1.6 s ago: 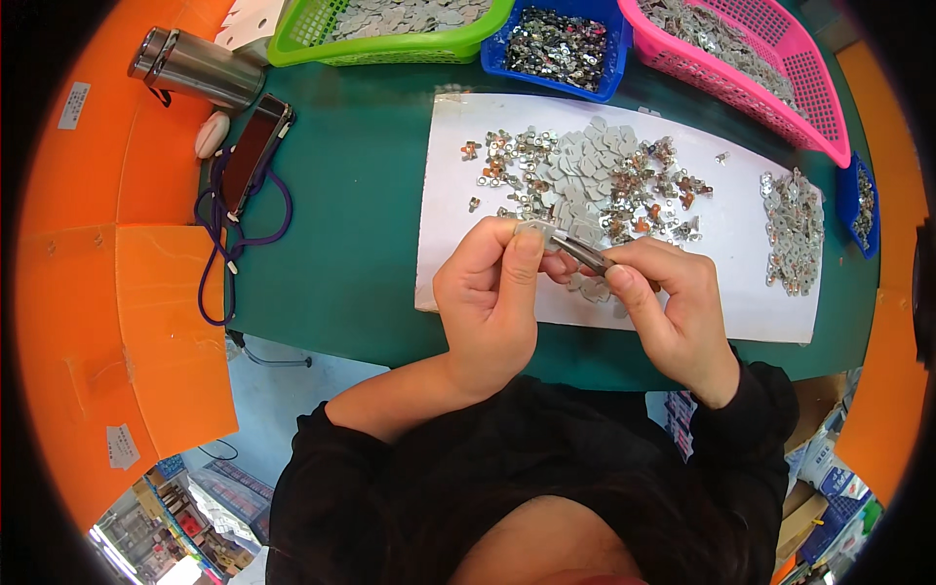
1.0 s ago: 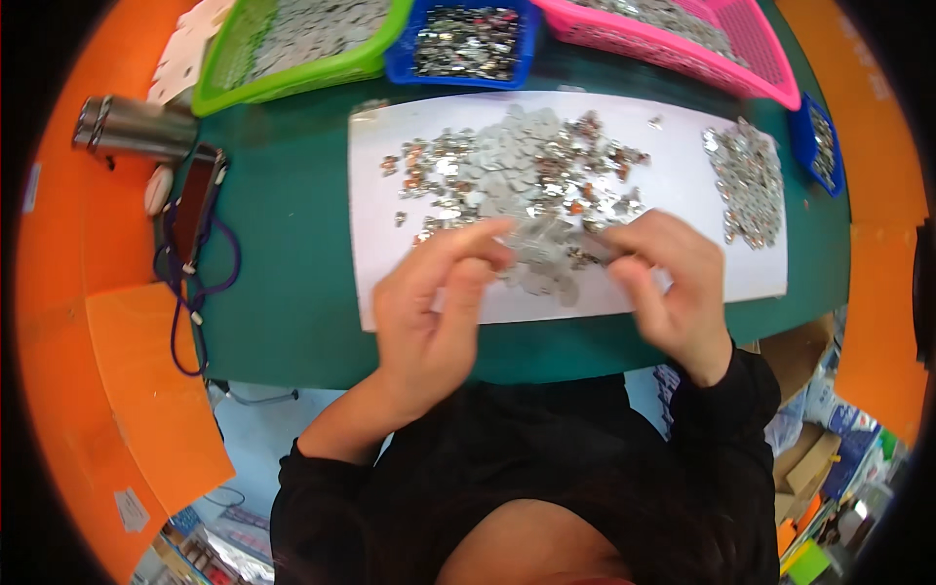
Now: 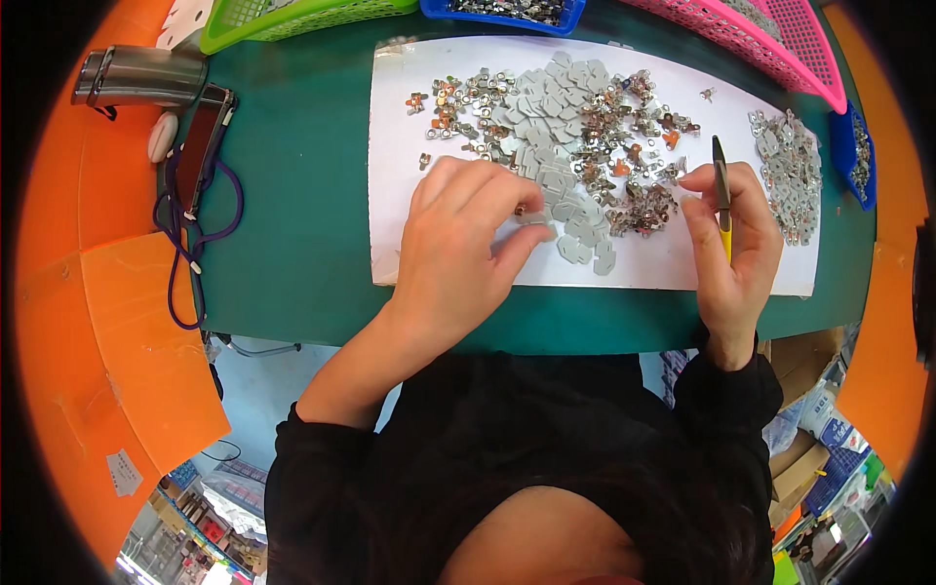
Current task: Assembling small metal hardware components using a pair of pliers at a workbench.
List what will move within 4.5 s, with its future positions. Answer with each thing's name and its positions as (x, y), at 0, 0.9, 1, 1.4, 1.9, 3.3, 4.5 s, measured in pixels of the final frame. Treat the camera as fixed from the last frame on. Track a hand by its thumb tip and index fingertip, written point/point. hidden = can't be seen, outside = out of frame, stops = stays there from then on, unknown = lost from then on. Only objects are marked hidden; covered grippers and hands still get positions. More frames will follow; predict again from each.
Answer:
yellow-handled needle-nose pliers: (722, 197) (526, 301) (526, 313) (547, 296) (655, 184) (597, 185) (577, 169)
small flat grey plate: (535, 218) (372, 190) (391, 191) (448, 227) (545, 236) (517, 242) (492, 222)
left hand: (537, 232)/(534, 203) (344, 195)/(368, 172) (358, 192)/(384, 171) (415, 211)/(446, 210) (515, 202)/(545, 219) (494, 225)/(518, 230) (471, 225)/(489, 217)
right hand: (688, 204)/(688, 192) (551, 296)/(524, 262) (557, 296)/(534, 269) (574, 284)/(557, 266) (608, 191)/(622, 175) (571, 198)/(570, 185) (572, 178)/(569, 157)

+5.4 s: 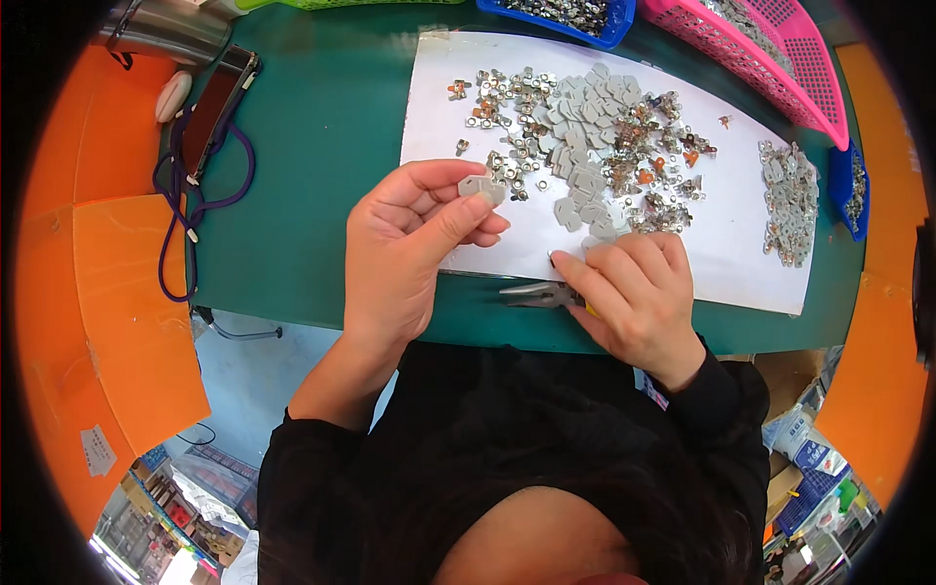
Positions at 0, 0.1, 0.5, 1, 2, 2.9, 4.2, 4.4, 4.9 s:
yellow-handled needle-nose pliers: (562, 295) (559, 305) (629, 242) (589, 237) (621, 248) (615, 281) (621, 257) (621, 257) (614, 254)
small flat grey plate: (481, 189) (490, 191) (562, 268) (552, 271) (540, 254) (550, 258) (536, 222) (536, 225) (534, 215)
small shiny metal clip: (553, 256) (554, 272) (584, 263) (558, 261) (554, 250) (559, 260) (559, 228) (560, 231) (557, 224)
left hand: (474, 194)/(480, 170) (482, 196)/(486, 171) (527, 261)/(535, 252) (527, 263)/(539, 245) (517, 253)/(519, 247) (530, 254)/(517, 243) (540, 229)/(494, 252) (539, 232)/(495, 260) (537, 225)/(495, 260)
right hand: (583, 296)/(566, 262) (582, 290)/(566, 267) (605, 274)/(615, 252) (585, 277)/(586, 249) (655, 254)/(641, 206) (617, 303)/(595, 304) (602, 276)/(617, 241) (604, 276)/(617, 242) (597, 280)/(606, 246)

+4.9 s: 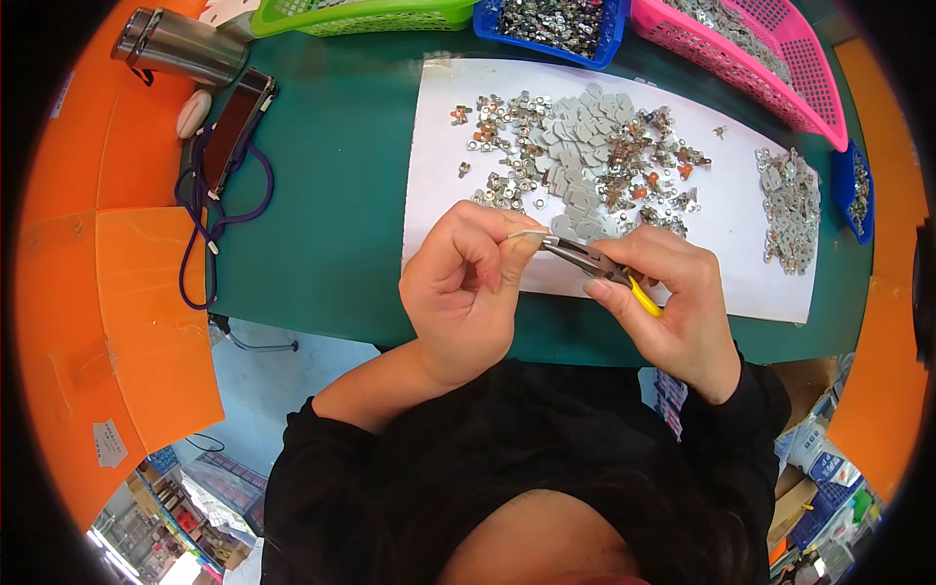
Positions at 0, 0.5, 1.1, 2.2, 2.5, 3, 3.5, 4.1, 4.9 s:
yellow-handled needle-nose pliers: (608, 268) (605, 259) (603, 283) (670, 221) (644, 226) (653, 240) (662, 270) (641, 265) (618, 260)
small flat grey plate: (528, 233) (524, 220) (536, 249) (605, 253) (597, 240) (595, 248) (602, 294) (583, 274) (552, 245)
small shiny metal clip: (550, 240) (543, 227) (549, 261) (614, 259) (608, 246) (605, 258) (605, 307) hidden hidden
small shiny metal clip: hidden hidden hidden (626, 233) (607, 218) (614, 250) (620, 282) (591, 265) (564, 242)
left hand: (532, 242)/(493, 274) (526, 227)/(491, 259) (522, 251)/(515, 227) (596, 249)/(591, 240) (582, 241)/(575, 231) (580, 242)/(584, 221) (588, 288)/(589, 226) (564, 274)/(573, 242) (527, 241)/(541, 232)
right hand: (593, 293)/(601, 261) (591, 277)/(599, 248) (612, 290)/(622, 257) (639, 233)/(650, 225) (611, 233)/(635, 211) (632, 242)/(635, 221) (621, 287)/(623, 270) (602, 283)/(594, 258) (617, 285)/(628, 228)

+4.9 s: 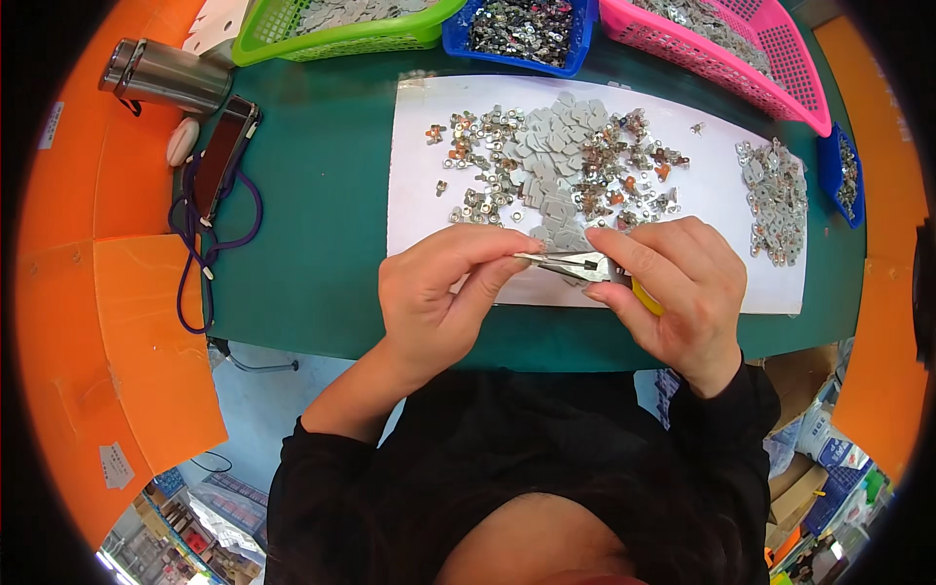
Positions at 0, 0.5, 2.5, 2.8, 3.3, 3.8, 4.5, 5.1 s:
yellow-handled needle-nose pliers: (597, 268) (599, 297) (613, 285) (779, 206) (802, 208) (662, 262) (665, 265) (642, 260)
small flat grey plate: (529, 257) (527, 267) (538, 275) (757, 169) hidden hidden hidden hidden
small flat grey plate: hidden hidden hidden hidden hidden (514, 238) (516, 245) (585, 249)
small shiny metal clip: (541, 253) (536, 263) (542, 277) hidden hidden hidden hidden hidden
left hand: (505, 254)/(518, 245) (511, 258)/(515, 250) (529, 274)/(528, 273) (413, 178)/(424, 157) (512, 234)/(507, 213) (526, 246)/(517, 227) (522, 252)/(523, 224) (571, 249)/(570, 246)
right hand: (598, 292)/(605, 235) (616, 294)/(595, 295) (621, 307)/(630, 275) (779, 233)/(776, 223) (794, 217)/(802, 211) (652, 269)/(662, 251) (668, 268)/(667, 244) (625, 251)/(630, 233)

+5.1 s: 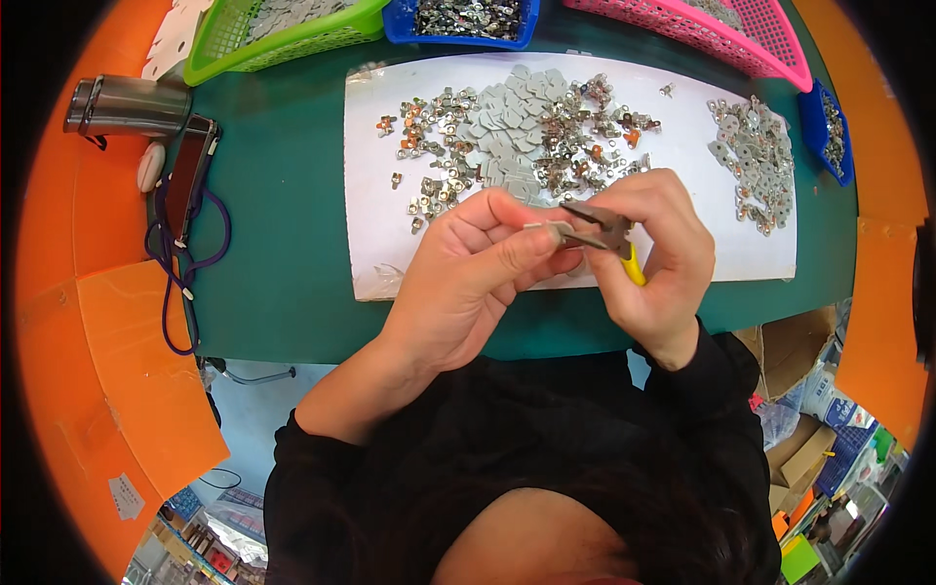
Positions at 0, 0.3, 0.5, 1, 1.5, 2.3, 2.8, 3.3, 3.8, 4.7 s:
yellow-handled needle-nose pliers: (616, 234) (609, 235) (598, 245) (611, 233) (638, 206) (618, 176) (626, 179) (611, 251) (600, 252) (577, 258)
small flat grey plate: (548, 228) (535, 219) (527, 216) (550, 231) (543, 228) (551, 234) (570, 247) (541, 270) (530, 267) (515, 254)
small shiny metal clip: hidden hidden hidden hidden (569, 223) (569, 229) (577, 233) (547, 265) (533, 261) (519, 255)
left hand: (533, 230)/(533, 227) (511, 210)/(519, 219) (507, 211)/(516, 220) (516, 218)/(533, 215) (539, 245)/(529, 219) (522, 251)/(526, 244) (537, 266)/(553, 259) (529, 271)/(529, 249) (515, 261)/(530, 238) (506, 251)/(510, 243)
right hand: (597, 227)/(599, 207) (586, 238)/(581, 205) (596, 236)/(577, 209) (574, 234)/(586, 216) (576, 236)/(585, 226) (587, 205)/(574, 221) (587, 217)/(579, 222) (556, 279)/(552, 261) (564, 280)/(572, 231) (578, 283)/(583, 237)

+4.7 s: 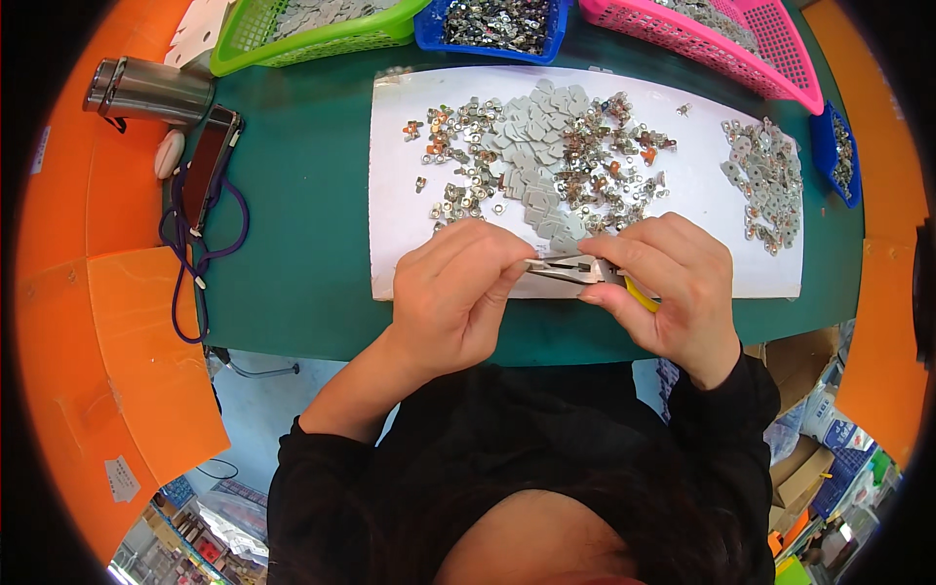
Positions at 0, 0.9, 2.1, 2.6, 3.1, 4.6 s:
yellow-handled needle-nose pliers: (591, 269) (578, 297) (604, 284) (549, 282) (487, 279) (571, 198)
small flat grey plate: (532, 262) (523, 277) (526, 293) (419, 301) (346, 239) (460, 225)
small shiny metal clip: (537, 263) (525, 280) (536, 284) (436, 252) (347, 225) (474, 236)
left hand: (524, 258)/(528, 251) (511, 275)/(512, 277) (522, 279)/(519, 283) (425, 310)/(419, 315) (315, 229)/(346, 244) (438, 215)/(463, 226)
right hand: (591, 293)/(597, 249) (584, 309)/(577, 328) (612, 301)/(621, 288) (551, 323)/(541, 275) (520, 270)/(493, 253) (533, 210)/(544, 192)

